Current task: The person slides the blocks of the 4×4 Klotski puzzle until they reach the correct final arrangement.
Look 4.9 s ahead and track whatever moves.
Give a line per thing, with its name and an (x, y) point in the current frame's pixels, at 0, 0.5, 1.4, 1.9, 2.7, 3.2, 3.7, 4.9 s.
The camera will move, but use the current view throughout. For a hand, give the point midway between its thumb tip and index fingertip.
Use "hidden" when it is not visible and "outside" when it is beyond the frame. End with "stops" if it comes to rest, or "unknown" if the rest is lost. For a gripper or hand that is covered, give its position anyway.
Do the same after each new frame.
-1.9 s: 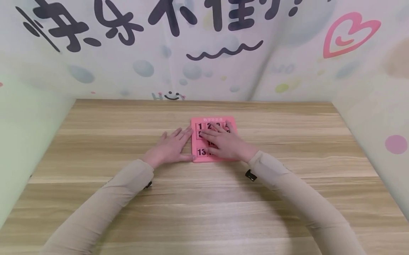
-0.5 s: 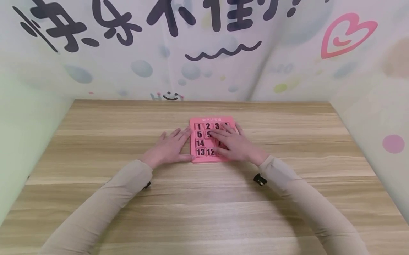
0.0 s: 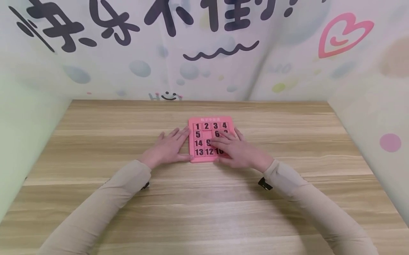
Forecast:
pink number 6 tile: (217, 134) (217, 134) (217, 134) (217, 134) (217, 134) hidden hidden (208, 134)
right hand: (212, 151) (207, 148) (212, 141) (220, 141) (223, 133) (211, 141) (199, 142) (208, 143)

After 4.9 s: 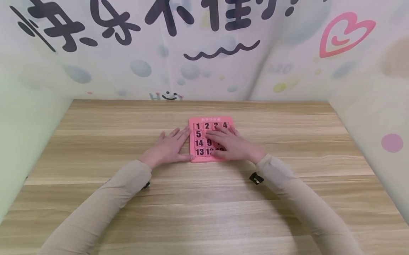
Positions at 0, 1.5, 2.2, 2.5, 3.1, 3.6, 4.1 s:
pink number 7 tile: hidden (219, 142) (217, 133) stops
right hand: (209, 143) (224, 146) (219, 140) (226, 140) (227, 145) (220, 149) (218, 150)

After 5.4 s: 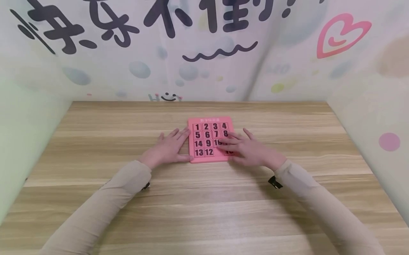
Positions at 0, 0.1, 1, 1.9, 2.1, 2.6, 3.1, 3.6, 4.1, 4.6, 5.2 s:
pink number 9 tile: (208, 143) (208, 143) (208, 143) (208, 143) (208, 143) (208, 143) (208, 143) (199, 143) stops
pink number 10 tile: (218, 142) (218, 142) (218, 142) (218, 142) (218, 142) hidden hidden hidden (217, 142) (208, 143) (208, 143)
pink number 12 tile: (209, 152) (209, 152) (210, 153) hidden hidden hidden (219, 151) stops
pink number 13 tile: (199, 152) (199, 152) (199, 152) (209, 151) stops
pink number 14 tile: (198, 144) (198, 144) (198, 144) (198, 144) (198, 144) (198, 147) (199, 152) stops
right hand: (223, 153) (222, 152) (212, 161) (211, 162) (211, 158) (202, 156) (210, 152) (203, 154) (223, 147) (213, 152) (230, 149)

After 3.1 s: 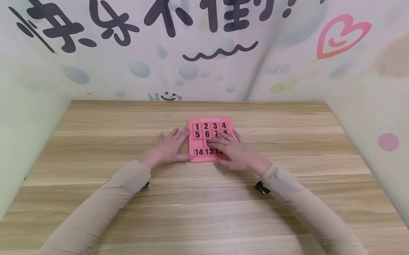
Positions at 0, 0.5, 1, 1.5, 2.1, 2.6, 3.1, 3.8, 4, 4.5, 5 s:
pink number 9 tile: (208, 142) (199, 143) stops
pink number 10 tile: hidden hidden (217, 142) (208, 143) stops
pink number 12 tile: (219, 151) (219, 151) (219, 151) (219, 151) (219, 151) (219, 151) (219, 151) (218, 148) (218, 147) (217, 142) (217, 142)
pink number 11 tile: (227, 142) (227, 142) (227, 142) (226, 142) (225, 142) (217, 142) (218, 142) (227, 142) stops
pink number 15 tile: (229, 151) (229, 151) (229, 151) (229, 151) (229, 151) (229, 151) (229, 151) (229, 151) (229, 151) (228, 150) (220, 150)
right hand: (210, 152) (203, 154) (223, 147) (213, 152) (230, 149) (227, 151) (221, 151) (223, 153) (224, 156) (232, 156) (230, 152)

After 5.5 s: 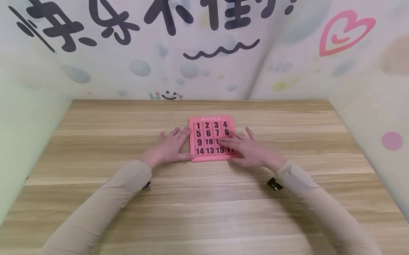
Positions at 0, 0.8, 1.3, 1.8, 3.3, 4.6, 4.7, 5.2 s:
pink number 12 tile: (219, 142) (218, 142) (220, 143) (229, 142) stops
right hand: (224, 150) (222, 151) (223, 151) (228, 150) (235, 155) (226, 159) (226, 160) (236, 157)

